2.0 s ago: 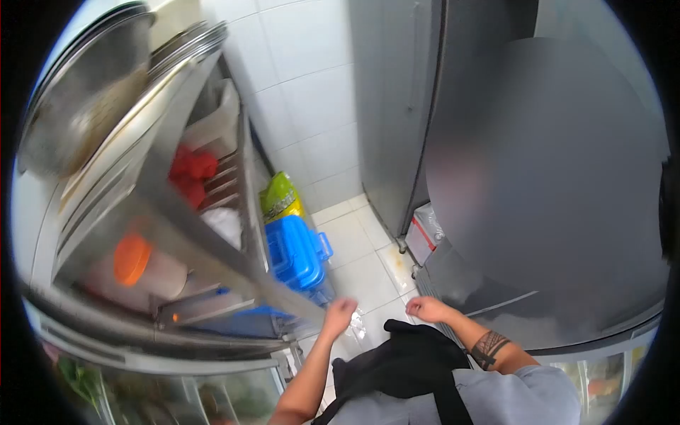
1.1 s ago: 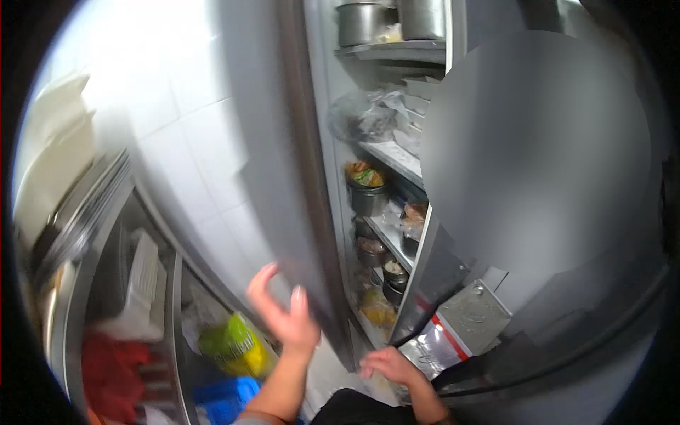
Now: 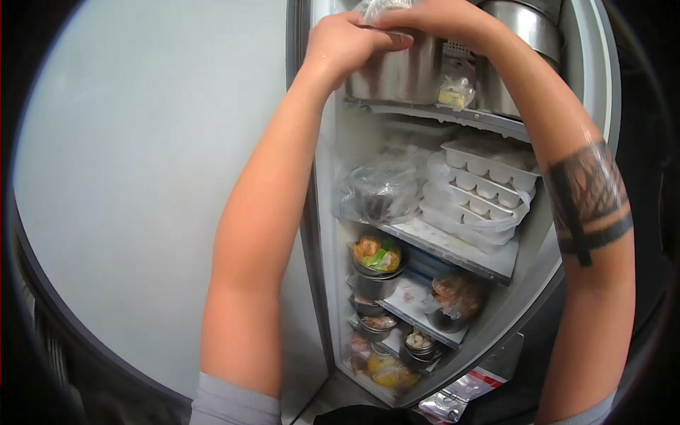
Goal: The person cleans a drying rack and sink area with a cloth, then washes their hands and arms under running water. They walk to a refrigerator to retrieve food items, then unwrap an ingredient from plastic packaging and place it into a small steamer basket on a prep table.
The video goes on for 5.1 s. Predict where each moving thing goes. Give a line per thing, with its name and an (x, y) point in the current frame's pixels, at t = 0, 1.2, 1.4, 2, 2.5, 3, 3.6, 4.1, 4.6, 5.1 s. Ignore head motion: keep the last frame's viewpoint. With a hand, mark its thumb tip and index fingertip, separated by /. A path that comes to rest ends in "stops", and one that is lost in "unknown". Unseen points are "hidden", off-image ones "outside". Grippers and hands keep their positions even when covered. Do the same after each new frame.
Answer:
stainless steel pot: (393, 67) (332, 274) (339, 308) (367, 347) (373, 349) (385, 375) (384, 393) (342, 361) (309, 323) (272, 284)
clear bag of pinkish meat: (385, 10) (325, 276) (332, 307) (366, 321) (383, 338) (392, 359) (401, 375) (373, 318) (404, 48) (416, 47)
small plastic packet of brown food: hidden (360, 296) (362, 324) (377, 355) hidden hidden hidden hidden hidden (419, 36)
left hand: (406, 44)/(386, 38) (336, 307)/(318, 293) (335, 337)/(320, 318) (360, 370)/(350, 357) (369, 375)/(365, 358) (375, 396)/(374, 372) (370, 407)/(368, 392) (344, 378)/(331, 362) (322, 361)/(297, 345) (320, 318)/(289, 304)
right hand: (387, 20)/outside (361, 239)/(354, 228) (353, 295)/(336, 283) (389, 294)/(384, 287) (376, 370)/(367, 357) (381, 386)/(371, 380) (394, 393)/(380, 387) (384, 346)/(367, 327) outside/(441, 8) (389, 25)/(389, 30)

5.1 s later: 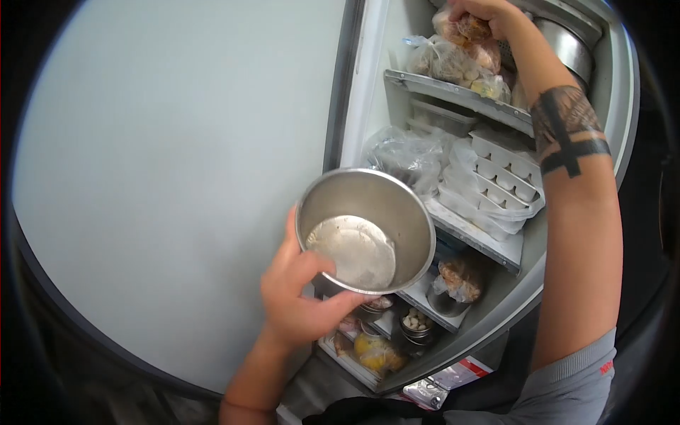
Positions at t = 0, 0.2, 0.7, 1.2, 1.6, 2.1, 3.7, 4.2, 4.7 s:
grey refrigerator door: (181, 191) (181, 191) (181, 191) (181, 191) (181, 191) (181, 191) (181, 191) (205, 250) hidden
stainless steel pot: (363, 234) (376, 171) (397, 125) (417, 133) (431, 133) (415, 62) hidden hidden hidden
clear bag of pinkish meat: (467, 38) (480, 69) (480, 69) (480, 69) (480, 69) (480, 69) hidden hidden hidden
small plastic packet of brown food: (472, 29) (460, 51) hidden hidden hidden (484, 57) (424, 373) outside outside
clear bag of greyish-beige food: (441, 60) (441, 60) (439, 61) (445, 54) (440, 66) (427, 7) hidden hidden hidden
left hand: (367, 284)/(337, 268) (385, 195)/(350, 171) (399, 118)/(366, 102) (429, 125)/(395, 103) (437, 106)/(406, 97) (421, 25)/(387, 21) (368, 289)/(366, 282) (233, 395)/(230, 393) outside
right hand: (447, 12)/(445, 16) (442, 69)/(452, 68) (468, 66)/(463, 60) (488, 47)/(484, 44) (471, 38)/(465, 34) (456, 38)/(455, 42) (411, 356)/(409, 335) outside outside

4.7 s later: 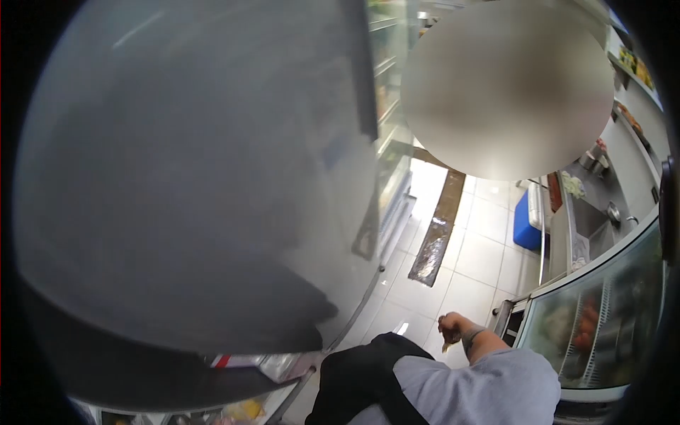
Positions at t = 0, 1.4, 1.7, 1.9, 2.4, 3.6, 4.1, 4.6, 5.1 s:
small plastic packet of brown food: (448, 340) (415, 219) (417, 203) (437, 187) (447, 190) (451, 192) (436, 222) (424, 271) (440, 250)
left hand: (311, 417)/(311, 416) (420, 214)/(420, 217) (424, 198)/(416, 202) (437, 186)/(435, 189) (452, 190)/(449, 194) (451, 188)/(448, 193) (433, 223)/(434, 227) (431, 267)/(430, 274) (449, 247)/(442, 254)
right hand: (438, 325)/(438, 328) (510, 310)/(509, 312) (522, 228)/(521, 232) (538, 168)/(537, 170) (543, 260)/(543, 264) (544, 228)/(544, 229) (531, 225)/(531, 226) (530, 243)/(530, 244) (536, 259)/(536, 260)

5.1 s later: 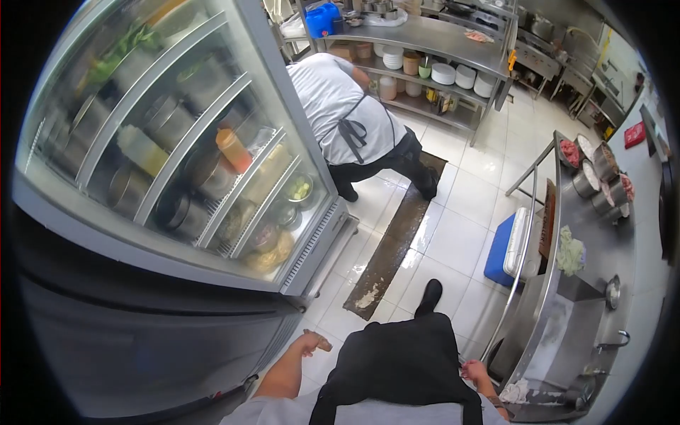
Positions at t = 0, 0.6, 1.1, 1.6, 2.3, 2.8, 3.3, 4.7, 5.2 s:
small plastic packet of brown food: (320, 342) (369, 306) (381, 287) (390, 258) (390, 160) (392, 166) (351, 125) (288, 106) (319, 115)
left hand: (329, 342)/(326, 342) (366, 304)/(360, 314) (387, 283)/(379, 291) (399, 257)/(394, 262) (390, 163)/(386, 167) (393, 157)/(396, 165) (352, 126)/(351, 130) (291, 105)/(294, 109) (319, 112)/(322, 116)
right hand: (463, 363)/(462, 364) (491, 305)/(489, 304) (505, 268)/(506, 269) (511, 244)/(513, 248) (506, 241)/(503, 240) (469, 89)/(469, 91) (489, 119)/(490, 120) (361, 68)/(363, 69) (355, 35)/(359, 35)

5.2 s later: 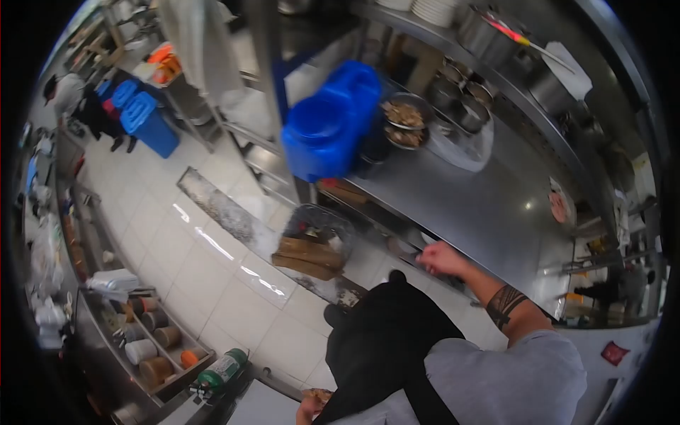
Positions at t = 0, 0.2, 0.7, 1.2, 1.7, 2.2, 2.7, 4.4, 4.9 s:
small plastic packet of brown food: (318, 396) (313, 383) (332, 353) (374, 351) (365, 347) (356, 374) (378, 403) (376, 359) (388, 415)
small bamboo steamer basket: hidden hidden (486, 65) (488, 65) (518, 170) (535, 241) stops
small white dish: hidden hidden hidden hidden hidden hidden hidden (538, 253) (541, 240)
left hand: (317, 391)/(321, 395) (317, 382)/(318, 385) (331, 355)/(334, 359) (373, 351)/(377, 354) (367, 348)/(371, 350) (358, 377)/(361, 379) (379, 406)/(379, 407) (381, 363)/(377, 366) (391, 412)/(389, 412)
right hand: (418, 256)/(427, 262) (468, 203)/(469, 211) (503, 96)/(514, 93) (480, 61)/(482, 53) (522, 177)/(526, 168) (518, 313)/(522, 300) (506, 308)/(509, 299) (544, 281)/(547, 274) (518, 311)/(518, 304)

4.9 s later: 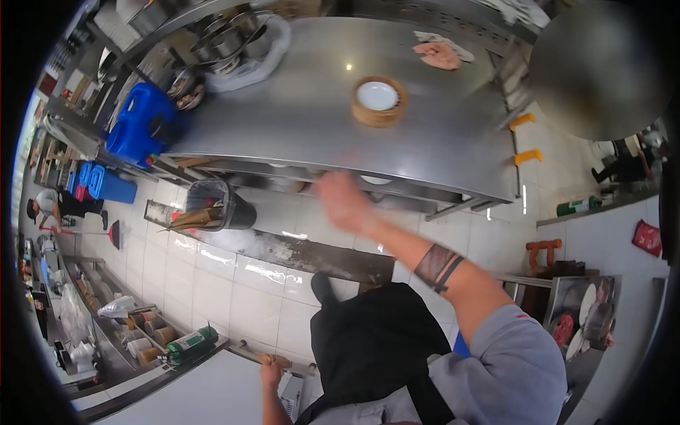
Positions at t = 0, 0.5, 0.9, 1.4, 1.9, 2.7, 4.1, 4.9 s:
small plastic packet of brown food: (274, 361) (414, 362) (426, 418) outside outside outside outside outside
left hand: (273, 357)/(278, 358) (411, 357)/(403, 356) (423, 416)/(427, 408) outside outside outside outside outside
right hand: (333, 200)/(325, 190) (414, 355)/(411, 353) (435, 411)/(433, 409) outside outside outside outside outside

